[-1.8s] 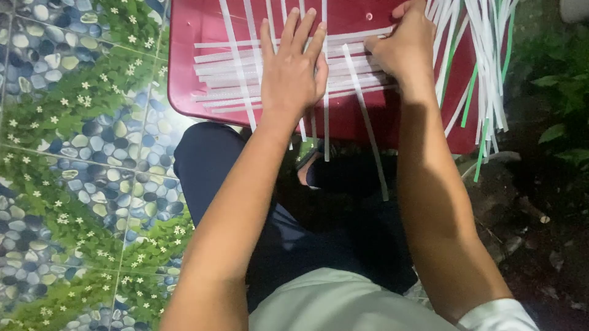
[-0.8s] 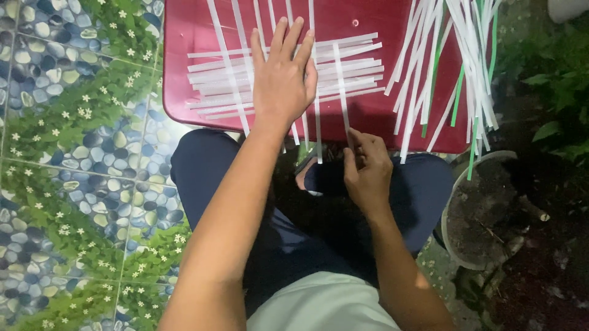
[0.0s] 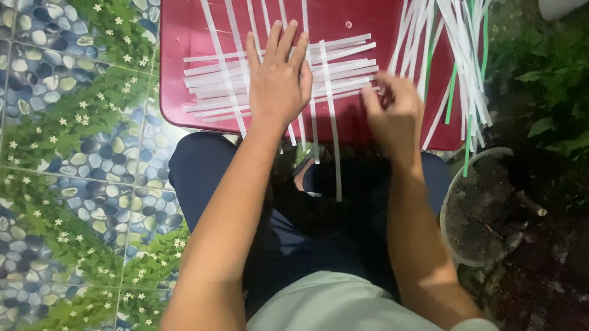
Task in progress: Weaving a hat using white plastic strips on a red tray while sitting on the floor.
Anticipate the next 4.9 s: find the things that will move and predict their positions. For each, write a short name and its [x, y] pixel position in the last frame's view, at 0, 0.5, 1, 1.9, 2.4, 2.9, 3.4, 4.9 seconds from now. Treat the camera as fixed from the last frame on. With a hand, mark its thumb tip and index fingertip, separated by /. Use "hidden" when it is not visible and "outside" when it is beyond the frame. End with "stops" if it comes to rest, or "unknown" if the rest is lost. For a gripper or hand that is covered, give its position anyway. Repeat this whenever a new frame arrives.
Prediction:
white plastic strip: [333, 120] [333, 120] [333, 120] [333, 120] [333, 120] [331, 125] [336, 124] [343, 127]
right hand: [367, 89]/[375, 74] [352, 39]/[367, 48] [360, 47]/[378, 18] [352, 40]/[373, 15] [325, 41]/[335, 27] [325, 53]/[324, 38] [325, 54]/[325, 37] [341, 53]/[340, 36]

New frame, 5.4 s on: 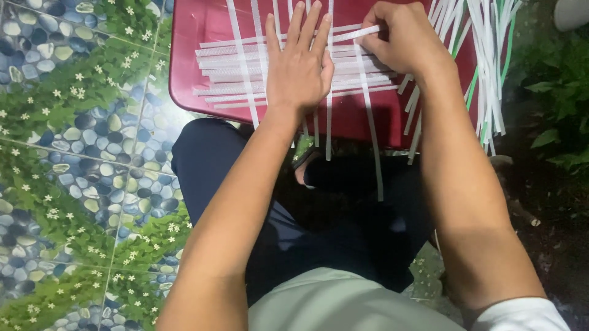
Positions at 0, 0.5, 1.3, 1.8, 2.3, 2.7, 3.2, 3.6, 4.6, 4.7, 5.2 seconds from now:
white plastic strip: [371, 120] [370, 119] [370, 115] [369, 109] [354, 80] [353, 77] [346, 67] [345, 61] [345, 70] stops
left hand: [329, 53]/[329, 12] [328, 53]/[330, 15] [329, 55]/[331, 15] [329, 55]/[330, 14] [330, 54]/[331, 14] [330, 55]/[331, 15] [330, 54]/[330, 14] [327, 55]/[331, 14] [323, 52]/[328, 14] [323, 53]/[327, 13] [282, 26]/outside
right hand: [364, 38]/[368, 31] [356, 43]/[358, 22] [355, 37]/[357, 26] [367, 130]/[377, 112] [358, 98]/[355, 89] [354, 115]/[356, 105] [346, 109]/[348, 98] [344, 114]/[345, 103] [344, 101]/[345, 31] [343, 102]/[344, 31] [346, 101]/[348, 28]

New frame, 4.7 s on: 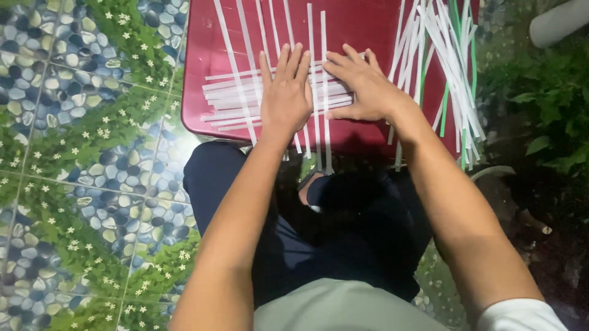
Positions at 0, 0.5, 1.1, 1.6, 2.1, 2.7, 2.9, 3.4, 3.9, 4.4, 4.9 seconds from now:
left hand: [308, 81]/[308, 50] [272, 62]/[280, 10] [232, 63]/[218, 30] stops
right hand: [327, 119]/[322, 63] [329, 118]/[325, 59] [329, 120]/[323, 59] [309, 122]/[298, 59] [304, 124]/[290, 62] [321, 117]/[315, 57] [320, 117]/[310, 57] [313, 119]/[298, 57] [323, 111]/[316, 46] [322, 119]/[309, 54] [312, 121]/[296, 67]

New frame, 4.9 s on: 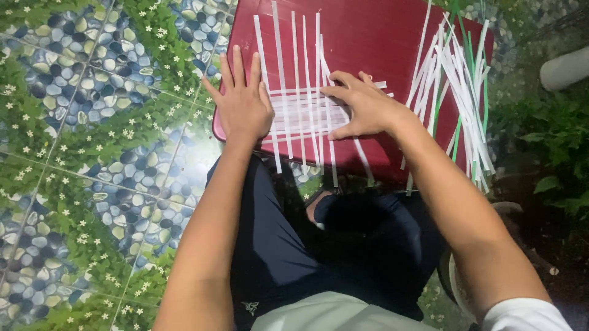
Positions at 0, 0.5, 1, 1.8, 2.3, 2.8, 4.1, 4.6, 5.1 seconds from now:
left hand: [262, 84]/[256, 51] [264, 82]/[257, 50] [263, 83]/[255, 50] [323, 100]/[321, 63] [323, 100]/[317, 68] stops
right hand: [331, 140]/[321, 90] [310, 143]/[302, 85] [309, 138]/[303, 90] [337, 130]/[326, 90] [356, 130]/[354, 119] [352, 122]/[355, 111] [336, 147]/[348, 153] [349, 145]/[352, 154] [373, 132]/[380, 134]

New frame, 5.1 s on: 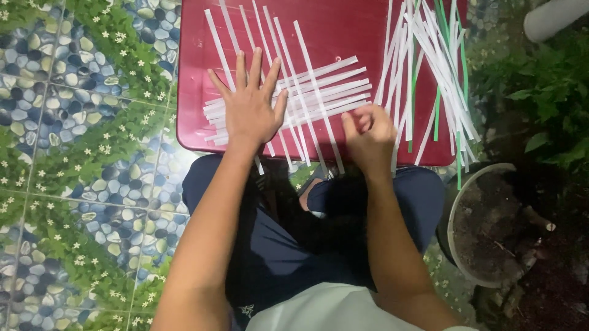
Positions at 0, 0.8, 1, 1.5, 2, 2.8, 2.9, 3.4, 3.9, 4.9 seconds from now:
white plastic strip: [318, 97] [318, 97] [318, 97] [318, 97] [320, 92] [370, 90] [367, 91] [399, 114] [539, 155] [378, 113]
left hand: [289, 89]/[280, 56] [287, 89]/[279, 55] [287, 89]/[279, 55] [287, 89]/[279, 55] [288, 88]/[280, 55] [288, 89]/[280, 56] [288, 88]/[279, 55] [288, 88]/[279, 55] [311, 76]/[300, 35] [336, 136]/[330, 105]
right hand: [347, 118]/[355, 120] [346, 92]/[374, 78] [349, 88]/[368, 78] [358, 85]/[377, 70] [340, 135]/[342, 139] [380, 138]/[376, 138] [377, 138]/[373, 141] [410, 153]/[407, 136] [576, 181]/[569, 165] [382, 117]/[380, 111]

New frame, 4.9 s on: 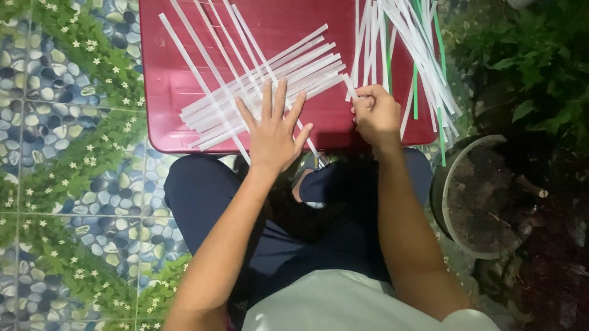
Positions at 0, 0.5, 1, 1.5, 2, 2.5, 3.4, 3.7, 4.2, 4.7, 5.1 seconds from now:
white plastic strip: [355, 97] [356, 100] [345, 100] [347, 99] [341, 100] [335, 100] [346, 85] [331, 95] [328, 124] stops
left hand: [313, 124]/[305, 93] [311, 123]/[305, 92] [310, 122]/[305, 92] [310, 123]/[305, 92] [311, 123]/[302, 90] [309, 121]/[291, 85] [311, 123]/[291, 85] [310, 122]/[293, 86] [309, 122]/[307, 93] stops
right hand: [359, 100]/[357, 94] [360, 105]/[359, 101] [347, 102]/[345, 98] [348, 102]/[347, 99] [343, 101]/[341, 97] [336, 102]/[335, 95] [348, 93]/[344, 91] [334, 98]/[331, 93] [320, 99]/[320, 94] [339, 66]/[343, 57] [303, 78]/[309, 70]

